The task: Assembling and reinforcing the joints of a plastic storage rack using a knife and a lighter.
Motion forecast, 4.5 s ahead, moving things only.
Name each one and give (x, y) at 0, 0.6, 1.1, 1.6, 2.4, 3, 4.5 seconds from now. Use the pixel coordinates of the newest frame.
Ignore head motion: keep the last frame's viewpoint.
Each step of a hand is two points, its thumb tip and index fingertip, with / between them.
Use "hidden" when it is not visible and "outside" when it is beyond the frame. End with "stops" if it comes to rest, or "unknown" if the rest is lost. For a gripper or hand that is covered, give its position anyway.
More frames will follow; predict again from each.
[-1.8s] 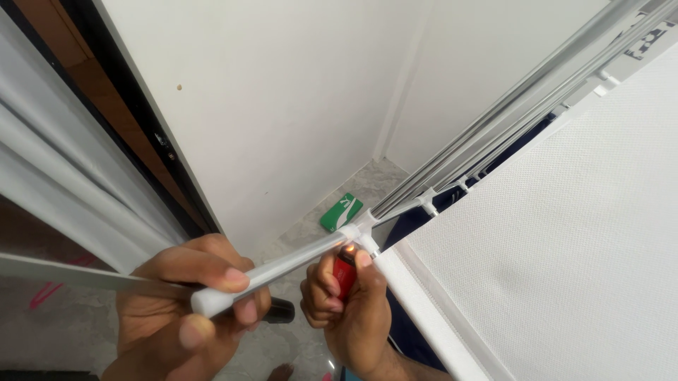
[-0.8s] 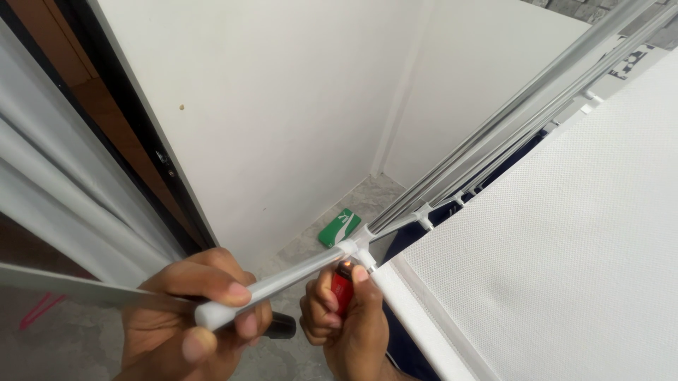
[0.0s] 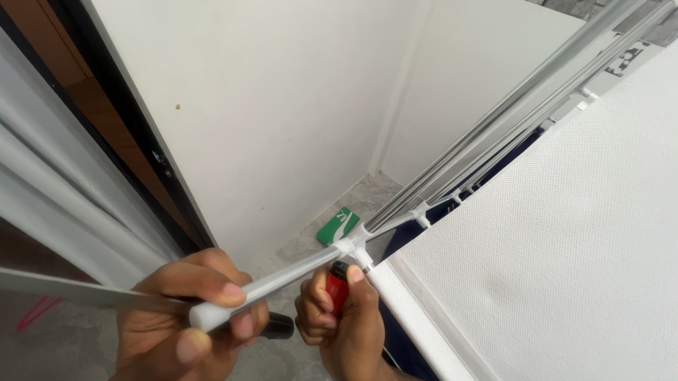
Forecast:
red lighter: (337, 289) (341, 286) (343, 286) (341, 285) (343, 277) (344, 281) (348, 283)
long knife with black handle: (127, 300) (131, 298) (136, 295) (148, 303) (138, 288) (127, 291) (142, 298)
right hand: (358, 264)/(333, 306) (363, 262)/(333, 304) (372, 260)/(335, 305) (364, 264)/(333, 305) (368, 256)/(336, 300) stops

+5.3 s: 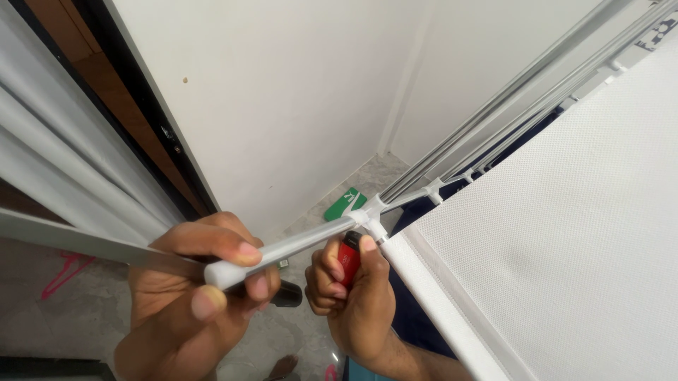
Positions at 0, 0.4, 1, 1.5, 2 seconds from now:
long knife with black handle: (138, 255) (122, 250) (131, 250) (132, 249) (126, 252)
right hand: (372, 235)/(342, 277) (388, 233)/(349, 275) (379, 234)/(349, 274) (375, 236)/(346, 276) (374, 235)/(345, 276)

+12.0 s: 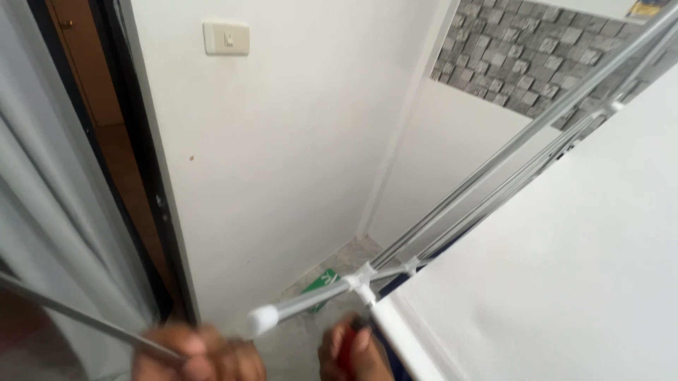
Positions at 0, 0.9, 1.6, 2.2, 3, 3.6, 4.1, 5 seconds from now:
red lighter: (349, 347) (341, 321) (339, 319) (336, 318) (338, 316) (332, 319) (330, 327) (333, 333)
long knife with black handle: (111, 330) (109, 260) (114, 274) (167, 307) (185, 315) (176, 314) (172, 321) (152, 316)
left hand: (218, 369)/(219, 349) (241, 327)/(232, 309) (237, 321)/(226, 305) (233, 328)/(221, 307) (232, 325)/(221, 304) (228, 324)/(220, 310) (224, 331)/(217, 314) (230, 335)/(226, 321)
right hand: (367, 344)/(342, 364) (359, 288)/(336, 336) (355, 288)/(334, 335) (353, 291)/(329, 337) (359, 293)/(335, 338) (352, 295)/(328, 340) (349, 302)/(324, 346) (353, 311)/(324, 347)

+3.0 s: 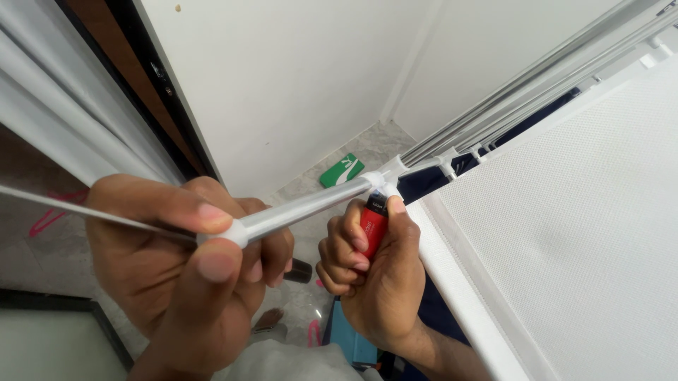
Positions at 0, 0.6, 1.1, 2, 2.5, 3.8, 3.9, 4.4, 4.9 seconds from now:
red lighter: (373, 225) (366, 227) (362, 236) (364, 242) (364, 241) (360, 252) (362, 253) (368, 246) (370, 249)
long knife with black handle: (132, 223) (116, 221) (110, 232) (74, 222) (71, 233) (84, 247) (78, 242) (81, 238) (92, 239)
left hand: (211, 245)/(203, 206) (204, 243)/(202, 216) (200, 252)/(197, 221) (211, 258)/(212, 232) (212, 269)/(210, 241) (212, 280)/(206, 247) (215, 278)/(209, 247) (214, 275)/(212, 242) (226, 278)/(218, 243)
right hand: (404, 200)/(368, 250) (394, 202)/(358, 251) (388, 208)/(354, 256) (392, 219)/(352, 254) (395, 226)/(350, 252) (391, 236)/(347, 260) (395, 241)/(351, 261) (395, 229)/(355, 256) (395, 232)/(359, 259)

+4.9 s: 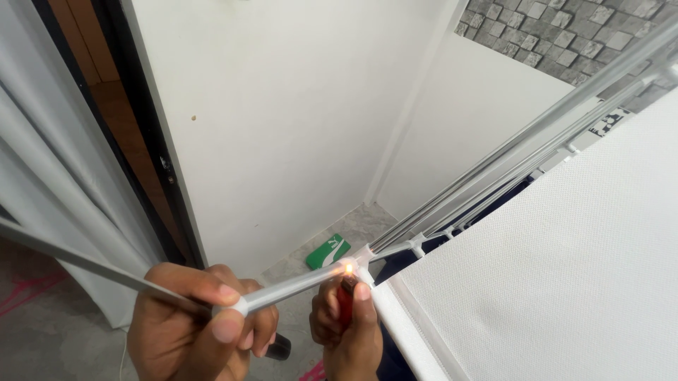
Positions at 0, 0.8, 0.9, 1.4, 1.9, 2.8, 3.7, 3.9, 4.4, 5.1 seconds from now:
long knife with black handle: (138, 285) (147, 292) (149, 287) (154, 273) (161, 275) (163, 264) (164, 267) (163, 269) (159, 268) (153, 267)
left hand: (228, 312)/(221, 289) (220, 308)/(219, 287) (220, 305)/(219, 289) (227, 290)/(221, 283) (228, 288)/(225, 275) (219, 286)/(226, 278) stops

